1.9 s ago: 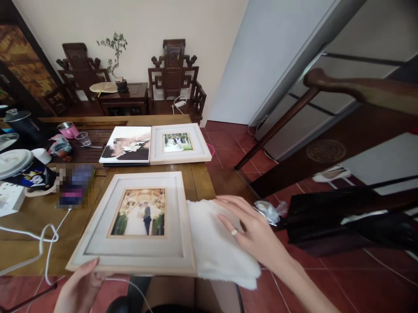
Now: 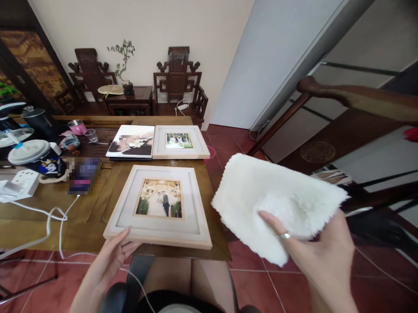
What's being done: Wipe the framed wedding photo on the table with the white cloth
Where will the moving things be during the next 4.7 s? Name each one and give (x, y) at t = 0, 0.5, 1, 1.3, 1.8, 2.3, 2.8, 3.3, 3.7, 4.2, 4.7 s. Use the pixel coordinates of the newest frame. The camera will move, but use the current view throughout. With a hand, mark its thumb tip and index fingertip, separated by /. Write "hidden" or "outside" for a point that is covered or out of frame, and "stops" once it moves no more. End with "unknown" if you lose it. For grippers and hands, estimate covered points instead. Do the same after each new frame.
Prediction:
white fluffy cloth: (271, 204) (262, 189) (196, 189) (198, 187) (164, 168) (198, 170) (198, 173) (199, 182) (205, 201) (167, 210) (191, 212)
left hand: (130, 232)/(132, 222) (135, 243)/(137, 251) (139, 199)/(141, 188) (135, 199)/(145, 189) (136, 200)/(148, 185) (137, 197)/(147, 188) (136, 196)/(147, 183) (137, 194)/(147, 182) (138, 193)/(147, 179) (141, 191)/(148, 180) (138, 193)/(148, 180)
right hand: (264, 211)/(292, 197) (252, 208)/(275, 197) (214, 210)/(189, 203) (218, 211)/(191, 199) (165, 181)/(149, 177) (201, 180)/(185, 180) (202, 190)/(183, 183) (204, 202)/(184, 191) (210, 221)/(189, 215) (161, 233)/(151, 229) (186, 235)/(172, 231)

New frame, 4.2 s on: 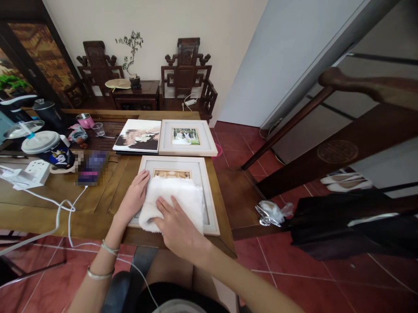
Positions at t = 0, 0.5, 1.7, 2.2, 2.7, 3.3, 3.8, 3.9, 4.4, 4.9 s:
white fluffy cloth: (172, 204) (197, 207) (213, 190) (206, 161) (206, 201) (199, 170) (195, 188) (196, 173) (197, 201) (185, 163)
right hand: (166, 227)/(156, 222) (191, 230)/(176, 225) (216, 214)/(198, 209) (211, 182)/(190, 172) (205, 221)/(185, 215) (194, 188)/(181, 180) (194, 208)/(174, 198) (190, 191)/(175, 180) (195, 223)/(174, 218) (178, 182)/(167, 176)

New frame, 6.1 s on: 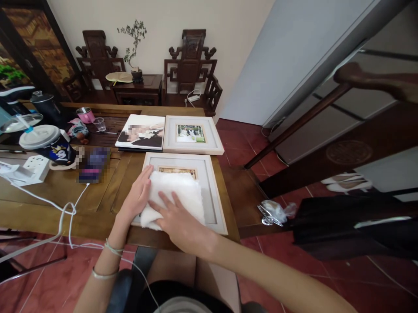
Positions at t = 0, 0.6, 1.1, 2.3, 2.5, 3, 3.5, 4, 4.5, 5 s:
white fluffy cloth: (173, 199) (173, 155) (221, 165) (192, 204) (196, 206) (225, 184) (235, 214) (208, 161) (214, 203) (201, 164)
left hand: (149, 180)/(154, 166) (149, 183)/(154, 166) (147, 186)/(158, 172) (149, 181)/(159, 170) (149, 182)/(159, 170) (147, 184)/(159, 172) stops
right hand: (165, 223)/(153, 221) (166, 171)/(159, 172) (222, 182)/(201, 179) (192, 230)/(171, 227) (196, 232)/(176, 229) (233, 205)/(207, 203) (247, 245)/(212, 238) (203, 176)/(190, 169) (213, 226)/(190, 219) (194, 182)/(181, 175)

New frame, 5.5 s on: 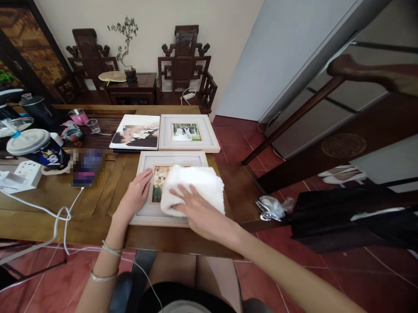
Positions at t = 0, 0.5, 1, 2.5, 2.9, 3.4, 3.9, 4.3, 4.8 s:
white fluffy cloth: (193, 190) (190, 176) (183, 173) (167, 186) (184, 207) (170, 159) (197, 154) (223, 182) (222, 181)
left hand: (150, 182)/(156, 172) (150, 182)/(156, 172) (150, 183)/(156, 172) (138, 177)/(144, 163) (148, 181)/(151, 168) (152, 184)/(160, 180) (143, 189)/(158, 180) (143, 187)/(155, 176) (143, 186)/(154, 174)
right hand: (194, 213)/(172, 207) (190, 196)/(171, 191) (181, 195)/(161, 189) (162, 208)/(148, 208) (182, 237)/(163, 233) (171, 178)/(152, 172) (192, 168)/(180, 169) (227, 205)/(201, 201) (226, 205)/(200, 200)

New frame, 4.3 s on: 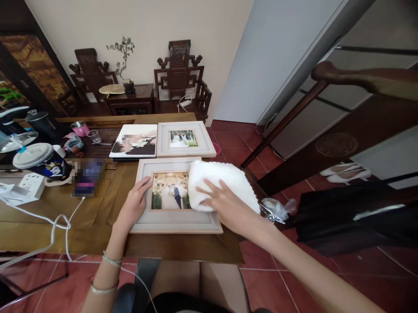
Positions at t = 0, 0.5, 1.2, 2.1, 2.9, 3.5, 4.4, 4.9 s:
white fluffy cloth: (219, 187) (218, 185) (177, 211) (218, 217) (163, 160) (213, 169) (200, 161) (212, 219)
right hand: (225, 209)/(199, 207) (224, 209)/(198, 205) (175, 237)/(159, 235) (213, 244)/(192, 240) (160, 173)/(152, 173) (215, 184)/(198, 183) (197, 176)/(184, 172) (207, 242)/(187, 235)

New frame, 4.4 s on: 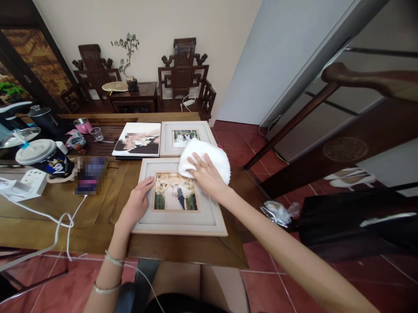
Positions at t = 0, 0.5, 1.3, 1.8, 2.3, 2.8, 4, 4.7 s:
white fluffy cloth: (204, 162) (217, 221) (207, 214) (191, 166) (183, 191) (184, 187) (169, 211) (190, 213)
left hand: (145, 193)/(158, 182) (146, 192)/(158, 182) (147, 192)/(157, 180) (148, 190)/(158, 180) (151, 190)/(158, 179) (149, 190)/(156, 178) (148, 185)/(152, 174) (152, 191)/(159, 181)
right hand: (201, 177)/(188, 172) (212, 244)/(191, 237) (205, 238)/(182, 234) (185, 187)/(173, 182) (183, 213)/(163, 208) (183, 207)/(165, 207) (152, 239)/(146, 232) (184, 242)/(169, 240)

